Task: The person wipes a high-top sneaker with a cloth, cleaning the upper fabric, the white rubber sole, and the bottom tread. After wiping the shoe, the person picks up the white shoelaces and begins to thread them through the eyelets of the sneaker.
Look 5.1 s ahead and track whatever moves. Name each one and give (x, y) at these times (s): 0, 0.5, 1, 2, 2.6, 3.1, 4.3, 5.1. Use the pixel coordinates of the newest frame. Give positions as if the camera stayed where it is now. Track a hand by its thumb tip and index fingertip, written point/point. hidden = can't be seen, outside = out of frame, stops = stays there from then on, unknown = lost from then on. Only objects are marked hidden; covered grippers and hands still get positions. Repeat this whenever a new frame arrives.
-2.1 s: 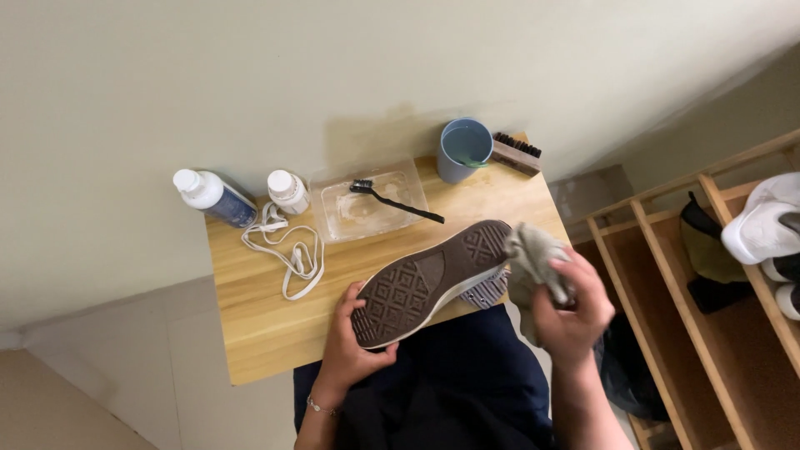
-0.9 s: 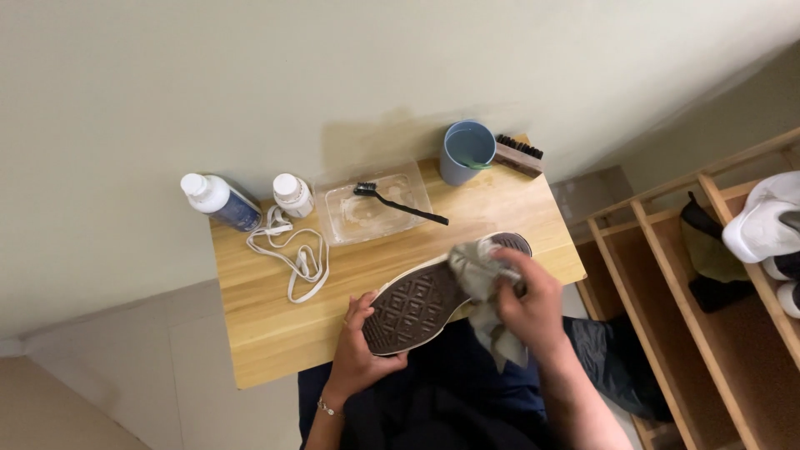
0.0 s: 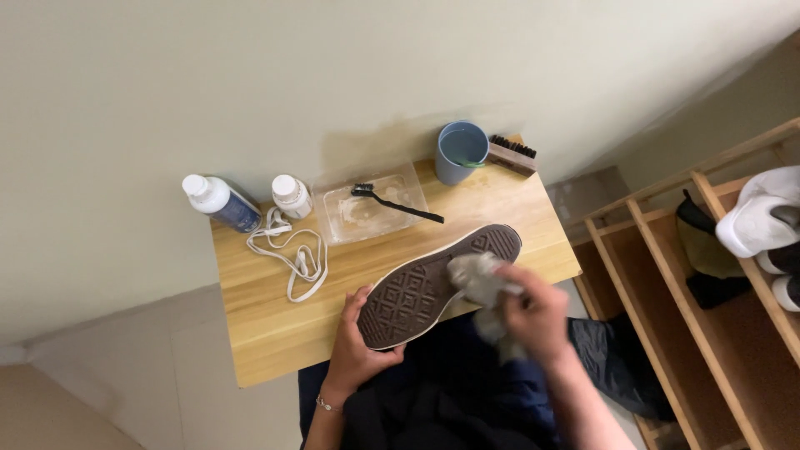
striped high-top sneaker: (435, 285) (427, 285) (423, 282) (417, 282) (409, 276) (422, 277) (442, 267) (463, 261)
grey-beige cloth: (484, 290) (511, 263) (453, 277) (525, 263) (526, 271) (459, 271) (393, 316) (427, 326)
left hand: (403, 341)/(366, 295) (401, 350)/(360, 297) (414, 340)/(365, 296) (362, 302)/(343, 286) (369, 324)/(349, 296) (378, 316)/(356, 286) (360, 301)/(364, 280) (414, 317)/(419, 308)
right hand: (511, 293)/(499, 271) (501, 276)/(545, 234) (460, 305)/(448, 286) (535, 241)/(542, 248) (546, 267)/(544, 227) (468, 305)/(436, 285) (395, 364)/(374, 344) (448, 345)/(425, 337)

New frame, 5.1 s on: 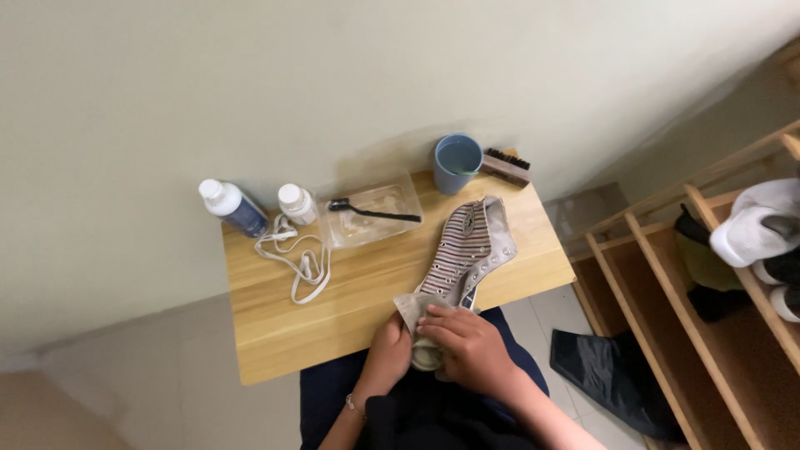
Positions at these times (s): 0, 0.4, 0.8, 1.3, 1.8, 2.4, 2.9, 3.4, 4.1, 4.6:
striped high-top sneaker: (460, 265) (461, 261) (469, 273) (462, 285) (424, 310) (377, 305) (381, 289) (373, 280) (370, 281) (367, 283)
grey-beige cloth: (422, 323) (443, 327) (537, 299) (507, 315) (496, 325) (484, 332) (491, 330) (483, 307) (467, 299) (476, 330)
left hand: (412, 318)/(418, 311) (425, 279)/(428, 261) (503, 271)/(475, 205) (457, 250)/(459, 234) (399, 308)/(387, 308) (342, 297)/(328, 306) (369, 291)/(331, 295) (431, 333)/(430, 271) (443, 329)/(421, 267) (446, 331)/(418, 270)
right hand: (443, 340)/(421, 332) (469, 342)/(447, 338) (565, 284)/(551, 257) (527, 339)/(501, 329) (515, 351)/(482, 328) (507, 349)/(468, 325) (513, 336)/(485, 316) (447, 325)/(429, 290) (460, 329)/(442, 309) (458, 314)/(434, 275)

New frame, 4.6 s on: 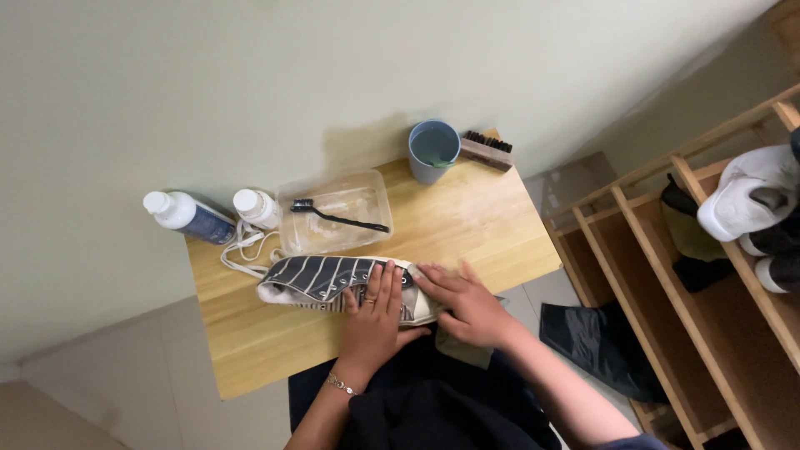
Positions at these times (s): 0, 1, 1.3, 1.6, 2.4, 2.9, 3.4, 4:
grey-beige cloth: (460, 330) (454, 303) (457, 313) (456, 294) (455, 291) (446, 304) (520, 303) (446, 245)
left hand: (430, 330)/(397, 271) (430, 327)/(392, 269) (427, 316)/(390, 270) (410, 305)/(390, 270) (384, 314)/(390, 287) (370, 306)/(387, 280) (370, 317)/(380, 290) (249, 304)/(248, 273)
right hand: (441, 314)/(414, 275) (432, 269)/(399, 249) (424, 285)/(397, 265) (436, 325)/(418, 309) (449, 334)/(422, 331) (443, 338)/(427, 335) (539, 254)/(527, 256) (457, 284)/(440, 263)

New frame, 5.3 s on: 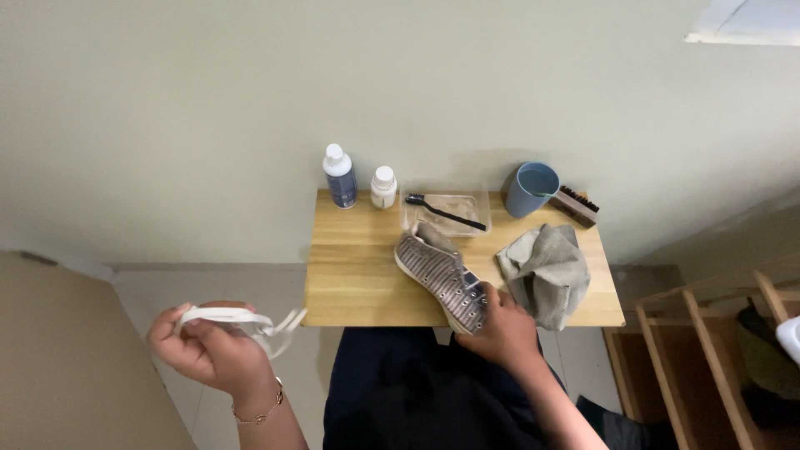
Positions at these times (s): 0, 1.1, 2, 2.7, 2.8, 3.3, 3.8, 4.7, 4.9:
striped high-top sneaker: (444, 278) (399, 284) (440, 271) stops
white shoelace: (238, 323) (338, 327) (451, 275) (422, 260) (419, 269) (447, 269) (455, 247) (485, 282) (478, 281)
left hand: (192, 319)/(183, 313) (318, 318)/(315, 306) (390, 284)/(396, 273) (295, 244)/(286, 230) (328, 248)/(322, 230) (446, 289)/(465, 280) (384, 249)/(390, 233) (494, 299)/(464, 235) (470, 270)/(468, 266)
right hand: (459, 338)/(482, 284) (400, 333)/(428, 280) (543, 254)/(536, 257) (541, 241)/(542, 253) (524, 259)/(531, 254) (429, 291)/(429, 248) (559, 219)/(531, 224) (490, 277)/(498, 280) (495, 259)/(499, 258)

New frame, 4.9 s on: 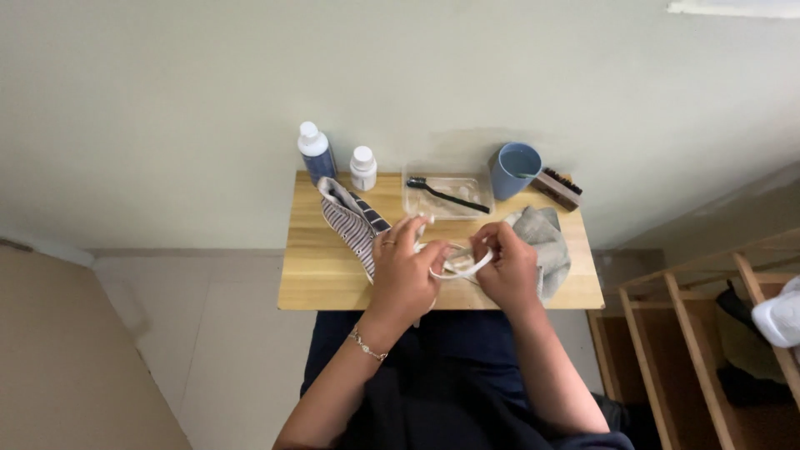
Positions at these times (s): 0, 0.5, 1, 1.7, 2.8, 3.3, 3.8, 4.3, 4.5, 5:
white shoelace: (458, 262) (439, 246) (458, 256) (440, 254) (447, 252) stops
left hand: (447, 251)/(445, 247) (369, 225)/(374, 227) (435, 245)/(429, 210) (411, 262)/(416, 253) (398, 285)/(380, 271) (397, 287)/(380, 268) (390, 289)/(384, 272) (390, 289)/(387, 277) (389, 288)/(388, 277) (377, 283)/(378, 280)
right hand: (474, 240)/(478, 239) (513, 214)/(496, 227) (481, 240)/(490, 235) (468, 282)/(447, 254) (407, 279)/(403, 272) (402, 279)/(398, 275) (397, 282)/(395, 270) (399, 283)/(399, 267) (398, 284)/(397, 272) (400, 280)/(394, 273)

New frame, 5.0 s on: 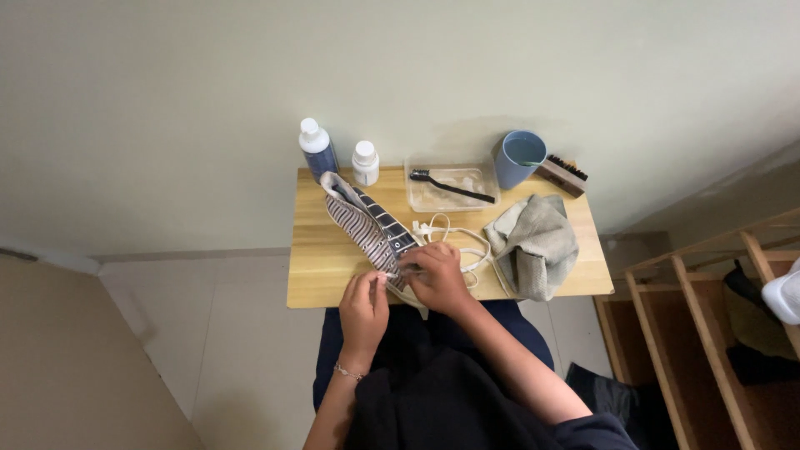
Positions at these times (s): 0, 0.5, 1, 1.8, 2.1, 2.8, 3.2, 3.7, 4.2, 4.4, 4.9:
white shoelace: (455, 244) (452, 249) (442, 255) (430, 249) (437, 250) (458, 249) (433, 268) (427, 257) (447, 259) (439, 260) (405, 257)
left hand: (383, 278)/(384, 275) (400, 286)/(400, 276) (390, 291)/(393, 279) (382, 280)/(389, 270) (424, 277)/(422, 262) (368, 260)/(364, 265) (439, 292)/(413, 237) (392, 271)/(392, 258) (420, 259)/(432, 229) (418, 254)/(429, 238) (344, 261)/(343, 257)
right hand: (405, 273)/(399, 267) (384, 294)/(379, 294) (397, 280)/(396, 279) (466, 247)/(461, 238) (483, 250)/(490, 248) (550, 209)/(562, 194) (437, 271)/(430, 226) (481, 248)/(479, 230) (513, 229)/(509, 225) (443, 295)/(453, 268) (479, 238)/(481, 238)

